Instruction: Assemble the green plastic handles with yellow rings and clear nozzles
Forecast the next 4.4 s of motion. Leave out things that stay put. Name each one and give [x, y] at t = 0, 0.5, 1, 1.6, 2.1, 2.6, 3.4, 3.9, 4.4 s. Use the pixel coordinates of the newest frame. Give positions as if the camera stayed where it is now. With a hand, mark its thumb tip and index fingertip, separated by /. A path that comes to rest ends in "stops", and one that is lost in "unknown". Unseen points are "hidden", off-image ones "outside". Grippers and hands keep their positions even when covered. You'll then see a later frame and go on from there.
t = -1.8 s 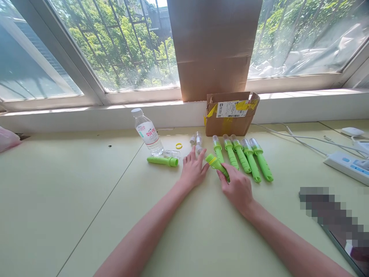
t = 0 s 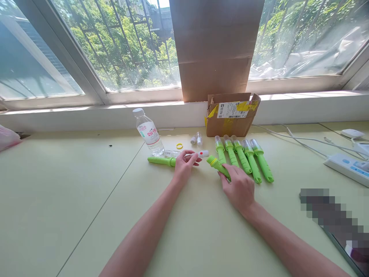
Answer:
white insert with red dot: [202, 154] [198, 157] [197, 159] [200, 161] [201, 162] [200, 158] [206, 150] stops
left hand: [198, 154]/[195, 155] [193, 154]/[196, 153] [191, 155]/[196, 154] [195, 156]/[199, 153] [202, 157]/[204, 157] [203, 158]/[201, 149] [196, 147]/[191, 156] [206, 150]/[203, 142] [205, 153]/[204, 144]

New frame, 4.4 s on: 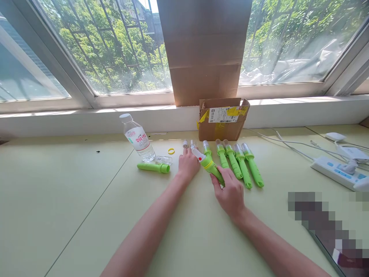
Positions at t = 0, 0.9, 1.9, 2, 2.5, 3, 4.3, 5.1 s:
green handle with yellow ring: [214, 172] [208, 177] [208, 178] stops
white insert with red dot: [198, 155] [190, 168] [191, 169] [191, 168] [190, 169] hidden hidden hidden
clear plastic nozzle cap: [193, 145] [180, 167] [182, 167] [182, 167] [182, 168] [182, 168] stops
left hand: [198, 157]/[197, 149] [172, 163]/[179, 163] [188, 166]/[186, 161] [188, 165]/[185, 161] [188, 164]/[185, 162] [188, 165]/[183, 160] [189, 167]/[189, 164] [191, 169]/[191, 166]
right hand: [215, 176]/[216, 168] [212, 182]/[210, 174] [214, 182]/[210, 176] [213, 181]/[209, 174] [212, 182]/[211, 178] [210, 183]/[209, 179] stops

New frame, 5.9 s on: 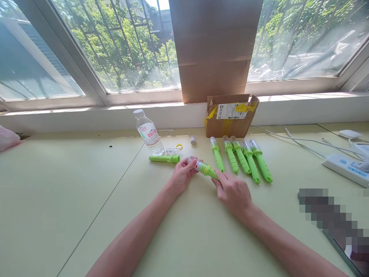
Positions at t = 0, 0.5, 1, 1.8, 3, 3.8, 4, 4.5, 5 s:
right hand: [216, 179]/[216, 172] [219, 175]/[216, 167] [216, 179]/[214, 170] [216, 180]/[213, 172] [221, 175]/[214, 168] [223, 175]/[214, 167] [217, 178]/[213, 168] [222, 175]/[215, 166] [216, 181]/[212, 169]

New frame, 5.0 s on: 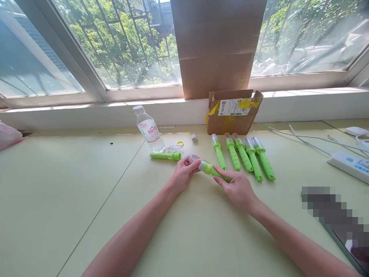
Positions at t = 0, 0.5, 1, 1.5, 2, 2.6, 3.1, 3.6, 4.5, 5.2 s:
green handle with yellow ring: [216, 172] [216, 169] [216, 173] [219, 173] [217, 175] [209, 183] [210, 182] [216, 169] [213, 165] [214, 159]
clear plastic nozzle cap: [195, 161] [196, 159] [196, 160] [199, 162] [199, 162] [192, 165] [196, 161] [205, 150] [208, 146] [215, 143]
left hand: [201, 161]/[202, 161] [200, 158]/[205, 161] [201, 159]/[203, 162] [204, 161]/[206, 165] [205, 161]/[206, 161] [205, 162]/[197, 162] [206, 160]/[205, 157] [213, 168]/[206, 153] [216, 180]/[212, 156] [214, 177]/[214, 163]
right hand: [217, 178]/[213, 167] [225, 173]/[214, 164] [217, 176]/[214, 166] [225, 177]/[225, 179] [222, 181]/[223, 183] [211, 190]/[212, 195] [206, 192]/[207, 192] [215, 179]/[216, 164] [217, 173]/[216, 164] [220, 174]/[217, 170]

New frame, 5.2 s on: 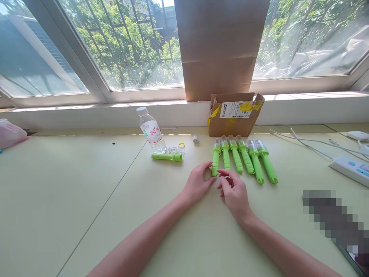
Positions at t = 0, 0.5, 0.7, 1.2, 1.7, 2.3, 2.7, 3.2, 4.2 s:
green plastic handle: [167, 156] [167, 156] [167, 156] [167, 156] [173, 176] [205, 171] [209, 177] stops
left hand: [215, 179]/[215, 164] [213, 176]/[213, 165] [208, 171]/[210, 164] [185, 163]/[186, 154] [190, 164]/[193, 163] [207, 175]/[210, 174] [197, 169]/[200, 168] [199, 163]/[198, 157] [198, 152]/[194, 149]
right hand: [221, 176]/[218, 172] [218, 177]/[214, 174] [218, 178]/[214, 175] [216, 179]/[212, 179] [215, 179]/[211, 179] [214, 181]/[211, 175] [209, 188]/[207, 178] [209, 188]/[213, 189] [209, 187]/[213, 190]

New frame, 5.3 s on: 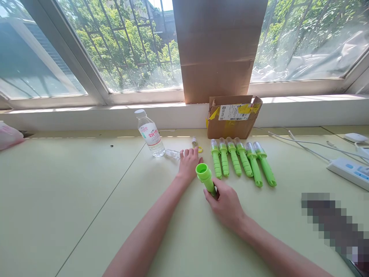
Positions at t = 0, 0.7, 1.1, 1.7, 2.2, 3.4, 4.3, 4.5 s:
green plastic handle: [209, 183] [209, 183] [209, 183] [222, 175] [209, 180] [210, 180] [212, 177] [212, 177]
yellow ring: [199, 149] [200, 154] [196, 163] [194, 159] [190, 163] [197, 166] stops
left hand: [200, 158]/[198, 148] [200, 161]/[203, 158] [194, 173]/[199, 171] [194, 166]/[195, 165] [187, 160]/[189, 160] [201, 168]/[197, 165] [205, 175]/[195, 167] [205, 174]/[195, 168]
right hand: [208, 191]/[212, 194] [208, 191]/[212, 194] [208, 191]/[212, 195] [214, 186]/[215, 180] [218, 195]/[210, 184] [214, 187]/[210, 176] stops

